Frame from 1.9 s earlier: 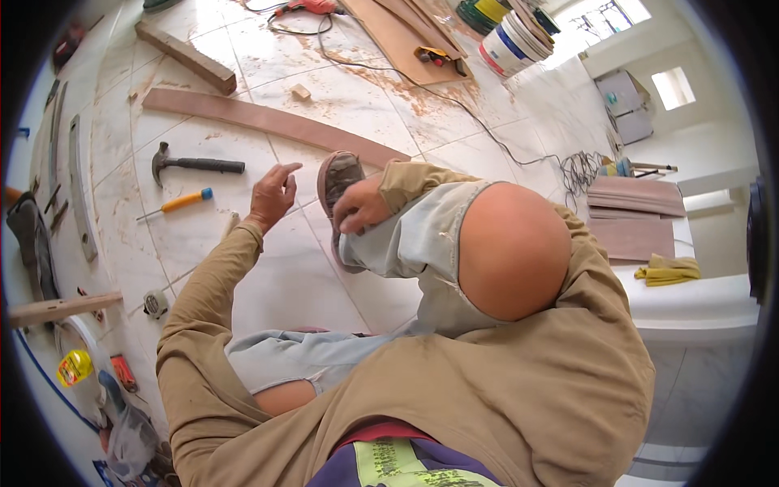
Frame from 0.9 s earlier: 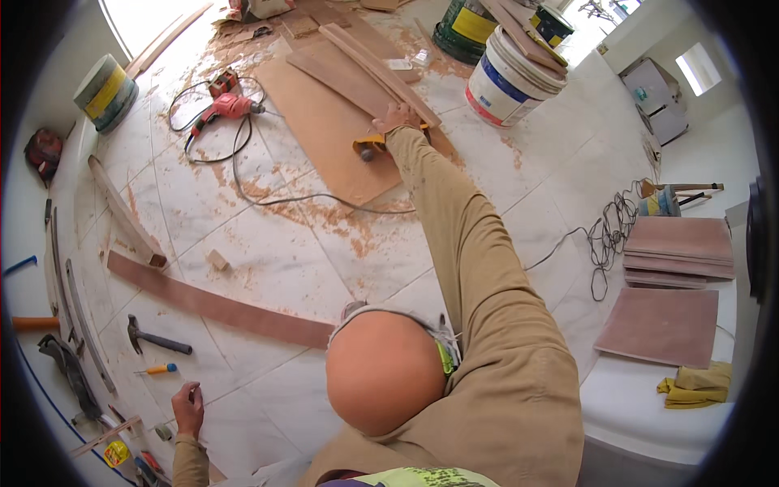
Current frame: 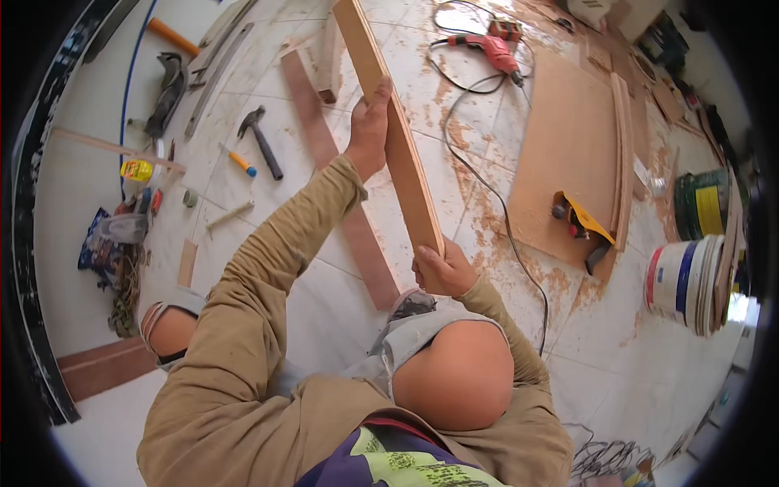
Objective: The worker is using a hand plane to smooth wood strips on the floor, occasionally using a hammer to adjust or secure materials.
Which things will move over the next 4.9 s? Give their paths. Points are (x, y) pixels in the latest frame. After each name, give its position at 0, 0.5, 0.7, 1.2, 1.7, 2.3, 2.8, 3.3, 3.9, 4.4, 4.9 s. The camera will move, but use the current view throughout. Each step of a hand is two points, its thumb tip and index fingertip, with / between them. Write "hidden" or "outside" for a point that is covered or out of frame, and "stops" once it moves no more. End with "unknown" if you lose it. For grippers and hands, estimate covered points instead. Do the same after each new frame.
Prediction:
long black power cord: (502, 207) (502, 207) (502, 207) (502, 207) (490, 244) (529, 316) (512, 265) stops
bundle of plywood strips: (396, 134) (333, 137) (378, 122) (353, 90) (415, 96) (543, 142) (527, 137) (545, 133) (588, 110) (608, 127) (574, 98)
left hand: (384, 81)/(394, 95) (251, 57)/(291, 51) (376, 165)/(394, 164) (366, 149)/(345, 119) (435, 85)/(429, 87) (559, 196)/(538, 178) (524, 183)/(505, 155) (545, 175)/(525, 154) (609, 141)/(579, 113) (611, 155)/(603, 151) (594, 120)/(581, 112)
right hand: (420, 250)/(413, 244) (393, 252)/(410, 204) (393, 229)/(426, 183) (441, 255)/(449, 244) (492, 251)/(499, 247) (501, 336)/(510, 332) (570, 241)/(576, 240) (596, 217)/(618, 206) (595, 181)/(581, 153) (606, 210)/(607, 179) (717, 295)/(724, 296)

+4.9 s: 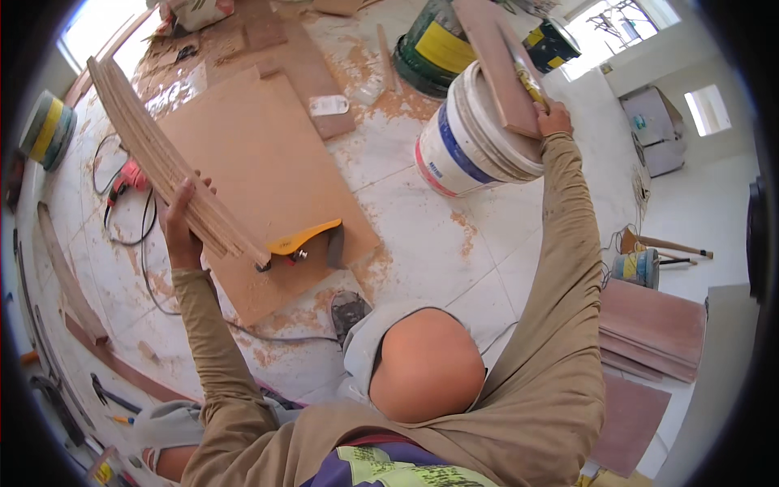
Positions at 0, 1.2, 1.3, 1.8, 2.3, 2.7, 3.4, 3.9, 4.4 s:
yellow hand plane: (304, 241) (378, 167) (386, 165) (405, 175) (412, 184) stops
large plywood panel with corner block: (262, 170) (262, 170) (262, 170) (262, 170) (262, 170) (262, 170) (263, 193) (263, 193) (289, 152)
bundle of plywood strips: (170, 170) (147, 238) (146, 236) (166, 215) (258, 189) (348, 164) (379, 154) (365, 243) (365, 243)
left hand: (186, 181)/(188, 170) (176, 243)/(151, 232) (175, 244)/(149, 234) (195, 237)/(171, 217) (282, 228)/(246, 204) (323, 213)/(298, 188) (202, 250)/(210, 260) (167, 240)/(178, 242) (217, 218)/(233, 215)
right hand: (533, 104)/(545, 94) (394, 180)/(395, 169) (402, 180)/(404, 169) (421, 191)/(426, 180) (336, 241)/(340, 218) (359, 245)/(365, 216) (380, 208)/(393, 192) (330, 200)/(341, 186) (356, 120)/(350, 113)

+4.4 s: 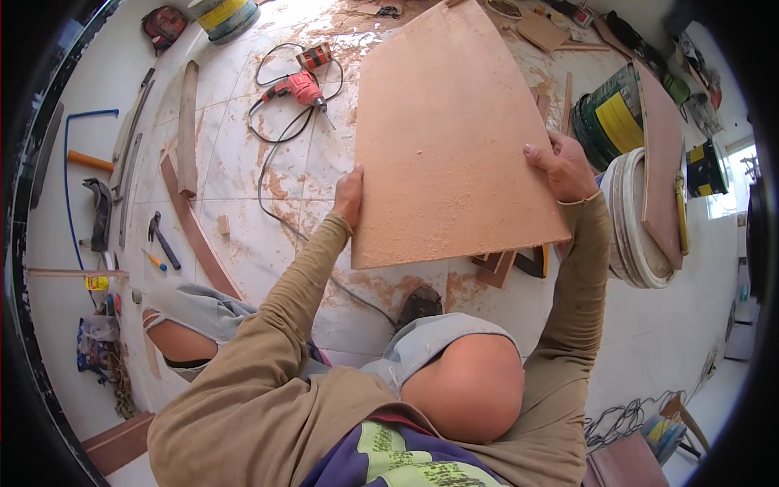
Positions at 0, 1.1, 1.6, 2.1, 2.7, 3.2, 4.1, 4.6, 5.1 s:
large plywood panel with corner block: (450, 146) (483, 123) (406, 28) (292, 9) (315, 4) (301, 41) (274, 12) (308, 12) (307, 16)
left hand: (359, 165)/(373, 171) (406, 30)/(415, 22) (177, 6)/(188, 1) (99, 42)/(124, 31) unknown
right hand: (524, 147)/(521, 139) (431, 57)/(452, 40) outside (372, 3)/outside (396, 39)/(386, 13) (376, 116)/(371, 77) (206, 38)/outside (226, 32)/outside (223, 35)/outside

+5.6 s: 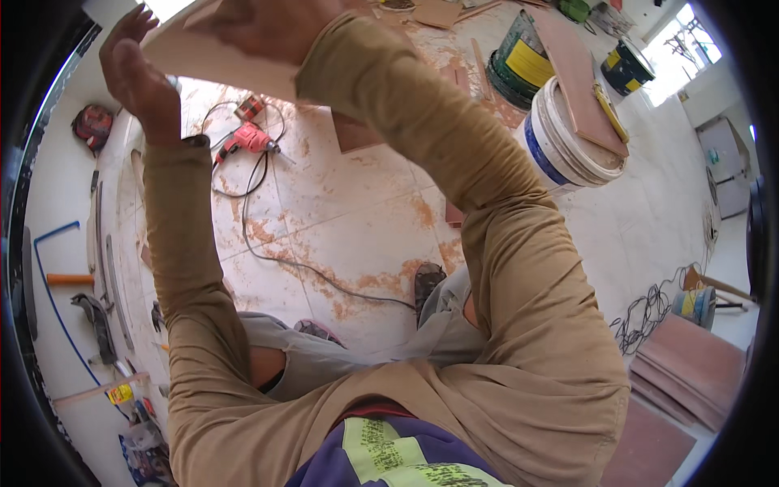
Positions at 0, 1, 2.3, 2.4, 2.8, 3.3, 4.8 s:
large plywood panel with corner block: (225, 55) (297, 10) (248, 77) (266, 78) (268, 77) (265, 102) (274, 106)
red electric drill: (248, 139) (248, 139) (248, 139) (248, 139) (272, 148) (282, 174) (282, 174)
orange power socket box: (250, 108) (250, 108) (250, 108) (250, 108) (266, 126) (250, 188) (250, 188)
left hand: (126, 49)/(145, 18) (329, 62)/(338, 55) (242, 77)/(248, 93) (269, 84)/(270, 100) (267, 139)/(259, 128) (254, 157)/(241, 156) (286, 107)/(288, 110)
right hand: (232, 18)/outside outside (317, 30)/(321, 39) (327, 35)/(330, 43) (331, 43)/(332, 52) (336, 67)/(343, 72) (347, 70)/(350, 65)

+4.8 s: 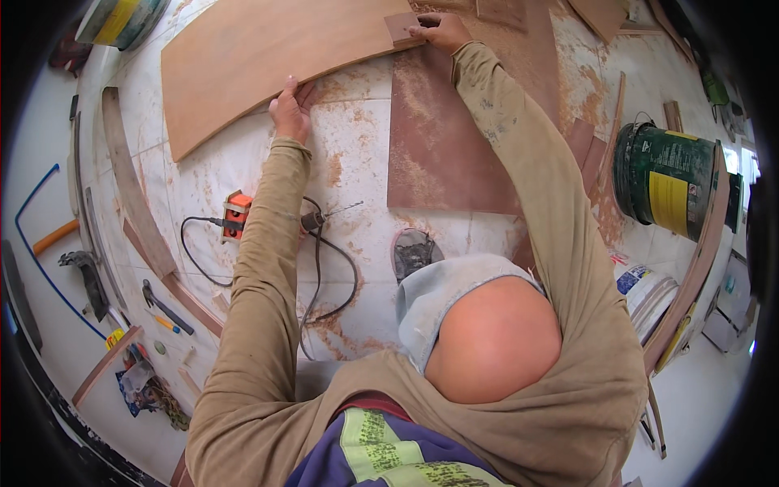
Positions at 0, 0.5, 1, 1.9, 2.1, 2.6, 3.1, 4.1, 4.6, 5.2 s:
black-handled claw hammer: (166, 309) (166, 309) (169, 311) (373, 153) (495, 114) (431, 43) (429, 44) (447, 141) (468, 159) (326, 134)
large plywood panel with corner block: (274, 55) (297, 14) (266, 37) stops
left hand: (288, 77)/(293, 76) (268, 157)/(268, 152) (197, 309)/(190, 314) (353, 201)/(356, 198) (360, 72)/(342, 37) (362, 60)/(348, 14) (366, 60)/(352, 13) (346, 61)/(336, 15) (386, 47)/(384, 17) (346, 273)/(353, 263)
right hand: (404, 29)/(411, 17) (457, 16)/(459, 11) (297, 143)/(298, 135) (342, 145)/(352, 132) (472, 112)/(484, 107) (430, 49)/(439, 49) (430, 58)/(441, 57) (416, 140)/(408, 150) (423, 176)/(416, 186) (344, 171)/(338, 145)

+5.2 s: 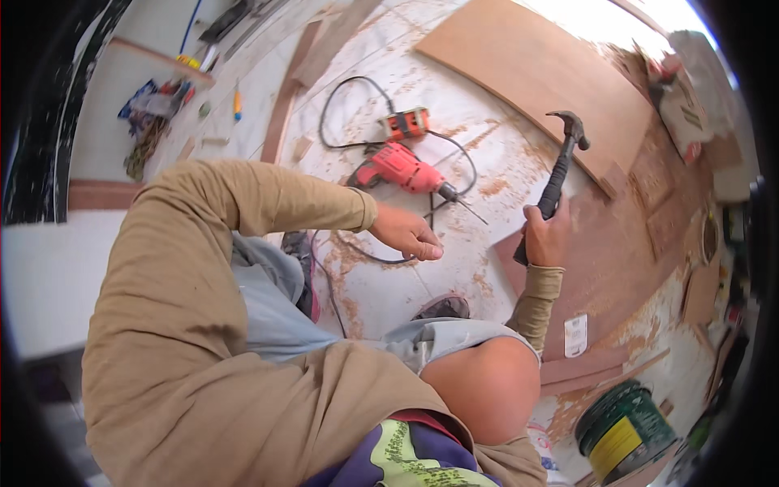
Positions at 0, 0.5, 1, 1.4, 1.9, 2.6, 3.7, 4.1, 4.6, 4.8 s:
black-handled claw hammer: (556, 179) (200, 130) (266, 87) (266, 98) stops
bundle of plywood strips: (582, 369) (582, 369) (582, 369) (557, 387) (526, 377) (537, 346) (555, 319) (597, 362) (577, 230) (605, 315)
single plywood strip: hidden hidden hidden hidden hidden (533, 330) (560, 295) (572, 279) (575, 307) (545, 299)
left hand: (452, 250)/(445, 252) (271, 106)/(270, 112) (276, 93)/(269, 93) (272, 77)/(264, 75) (316, 93)/(329, 87) (476, 374)/(494, 344) (521, 343)/(543, 303) (516, 322)/(540, 280) (487, 352)/(507, 326) (479, 337)/(506, 305)
right hand: (530, 206)/(542, 191) (360, 222)/(357, 196) (449, 369)/(451, 365) (486, 373)/(500, 377) (491, 379)/(504, 395) (507, 370)/(510, 361) (507, 351)/(536, 351) (554, 385)/(579, 382) (563, 272)/(591, 263) (594, 339)/(615, 335)

